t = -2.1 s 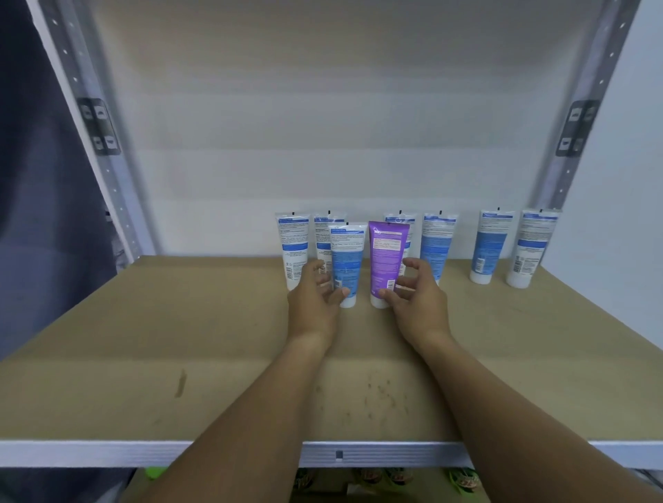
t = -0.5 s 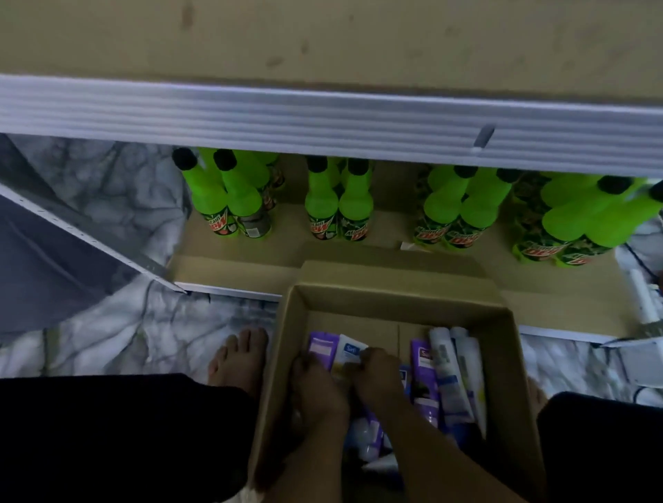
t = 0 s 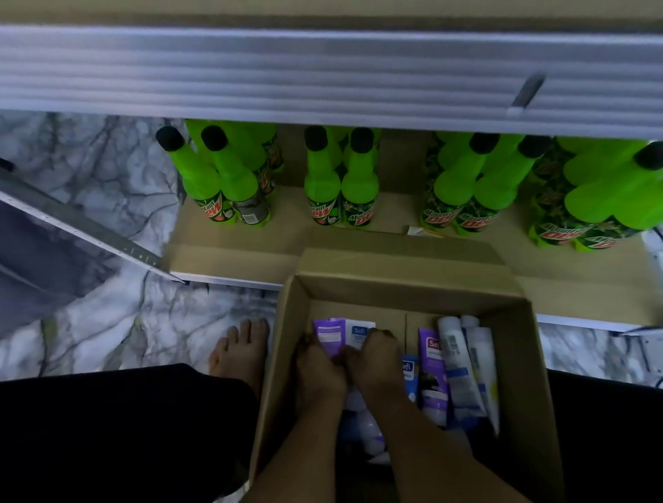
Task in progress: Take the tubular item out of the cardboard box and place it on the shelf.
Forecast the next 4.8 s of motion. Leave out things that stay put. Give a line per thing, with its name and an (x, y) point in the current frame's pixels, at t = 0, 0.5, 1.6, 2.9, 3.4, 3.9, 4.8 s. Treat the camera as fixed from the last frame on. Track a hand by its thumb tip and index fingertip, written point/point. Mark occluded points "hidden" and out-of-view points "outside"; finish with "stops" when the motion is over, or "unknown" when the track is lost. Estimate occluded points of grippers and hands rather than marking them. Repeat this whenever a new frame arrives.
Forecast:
purple tube: (330, 349) (336, 356) (210, 13) outside outside outside outside
white tube with blue stripe: (357, 337) (363, 360) hidden outside outside outside outside

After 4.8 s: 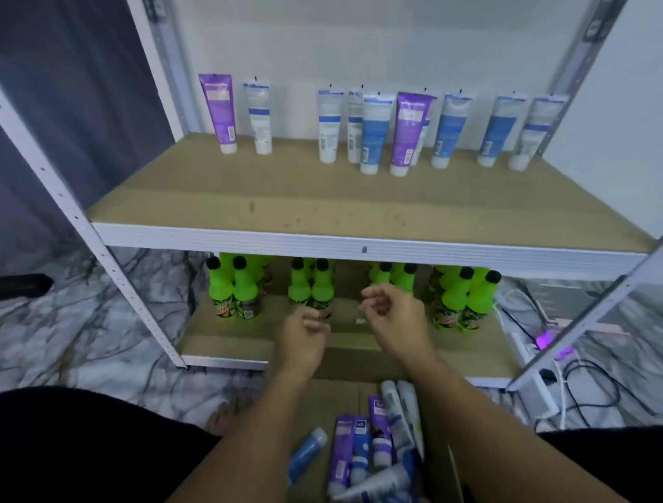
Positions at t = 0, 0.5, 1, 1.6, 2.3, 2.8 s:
light blue and white tube: (306, 454) (313, 441) (314, 437) (345, 340) (502, 161) (498, 142)
purple tube: (342, 453) (342, 453) (343, 446) (377, 354) (529, 182) (531, 152)
left hand: (323, 329)/(322, 319) (300, 436)/(282, 382) (303, 453)/(306, 437) (345, 335)/(339, 325) (487, 148)/(478, 133) (492, 136)/(486, 121)
right hand: (369, 307)/(364, 299) (353, 421)/(363, 422) (346, 426)/(352, 422) (380, 351)/(383, 336) (537, 162)/(552, 140) (538, 135)/(554, 119)

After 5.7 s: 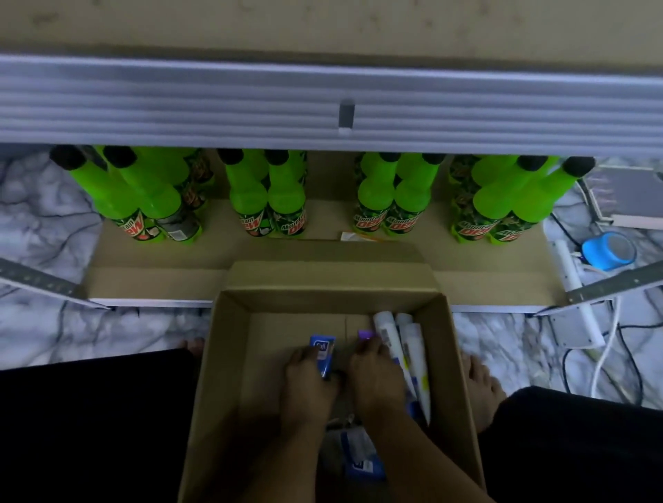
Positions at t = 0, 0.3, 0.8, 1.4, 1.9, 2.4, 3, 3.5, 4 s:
small blue tube: (322, 355) (307, 350) (289, 329) outside outside outside outside outside outside
purple tube: (366, 337) (367, 333) (344, 335) (213, 56) outside outside outside outside outside
left hand: (333, 374)/(323, 353) (310, 359)/(303, 343) (292, 328)/(285, 314) unknown
right hand: (362, 357)/(362, 342) (359, 361)/(364, 357) (355, 367)/(357, 330) unknown

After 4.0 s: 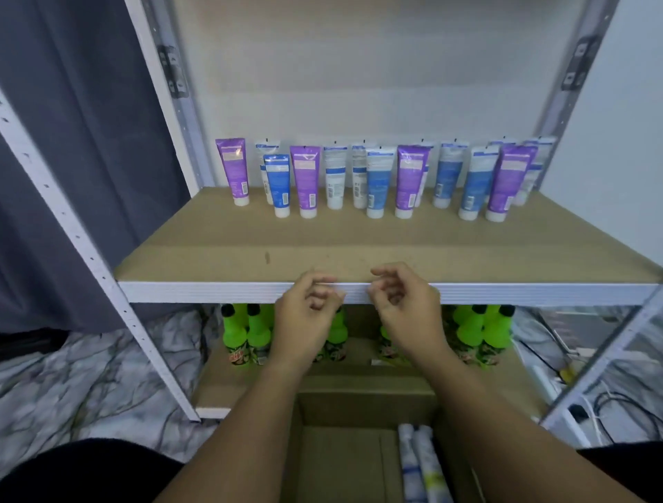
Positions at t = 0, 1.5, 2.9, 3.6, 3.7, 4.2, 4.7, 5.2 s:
white tube with blue stripe: (410, 464) (391, 462) (482, 228) (462, 222) (462, 223) (451, 208) (438, 191) (438, 190)
white tube with blue stripe: (431, 467) (421, 451) (535, 242) (514, 222) (513, 223) (491, 209) (475, 190) (473, 190)
left hand: (341, 293)/(337, 284) (395, 476)/(388, 464) (519, 189)/(500, 178) (481, 208)/(467, 185) (476, 217)/(457, 193) (458, 211)/(450, 186) (442, 195)/(435, 175) (437, 219)/(425, 203)
right hand: (374, 286)/(372, 274) (432, 392)/(429, 394) (550, 215)/(559, 196) (517, 214)/(532, 190) (511, 229)/(529, 202) (489, 219)/(501, 193) (476, 201)/(485, 177) (479, 225)/(492, 208)

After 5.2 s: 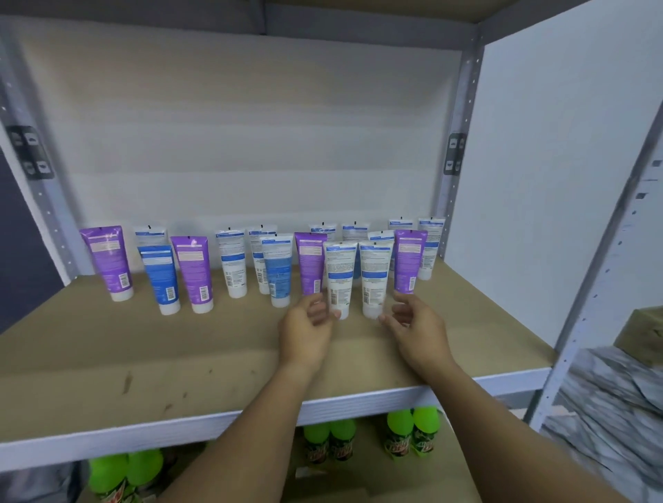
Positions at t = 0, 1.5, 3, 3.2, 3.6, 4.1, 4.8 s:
white tube with blue stripe: hidden outside (88, 432) (36, 381) (22, 349) (35, 302) (48, 291)
small blue tube: hidden outside (178, 411) (138, 369) (116, 341) (113, 299) (112, 291)
left hand: (338, 313)/(326, 295) outside (90, 393)/(73, 378) (36, 338)/(19, 327) (24, 306)/(8, 297) (34, 274)/(23, 266) (41, 273)/(23, 256)
right hand: (381, 317)/(393, 295) outside (144, 411)/(160, 387) (96, 362)/(106, 336) (75, 327)/(86, 305) (82, 280)/(92, 265) (80, 288)/(97, 261)

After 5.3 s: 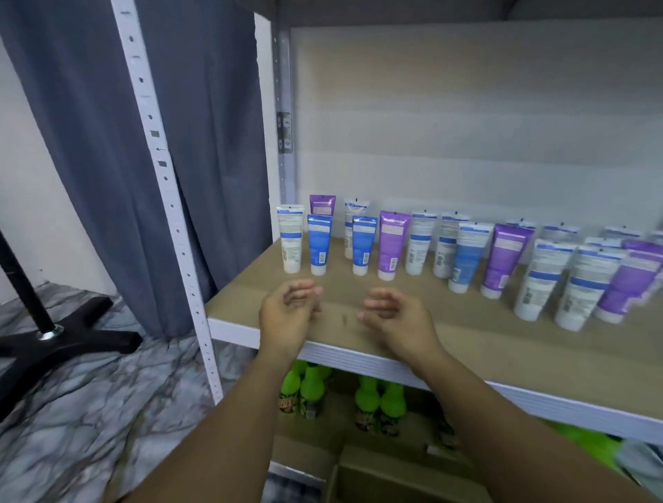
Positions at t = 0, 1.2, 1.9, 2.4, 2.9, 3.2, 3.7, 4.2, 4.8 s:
small blue tube: hidden outside outside outside (634, 373) outside outside outside outside
left hand: (320, 294)/(315, 287) outside outside outside (645, 329)/(631, 321) outside outside outside outside
right hand: (359, 319)/(368, 296) outside outside outside outside outside outside outside outside

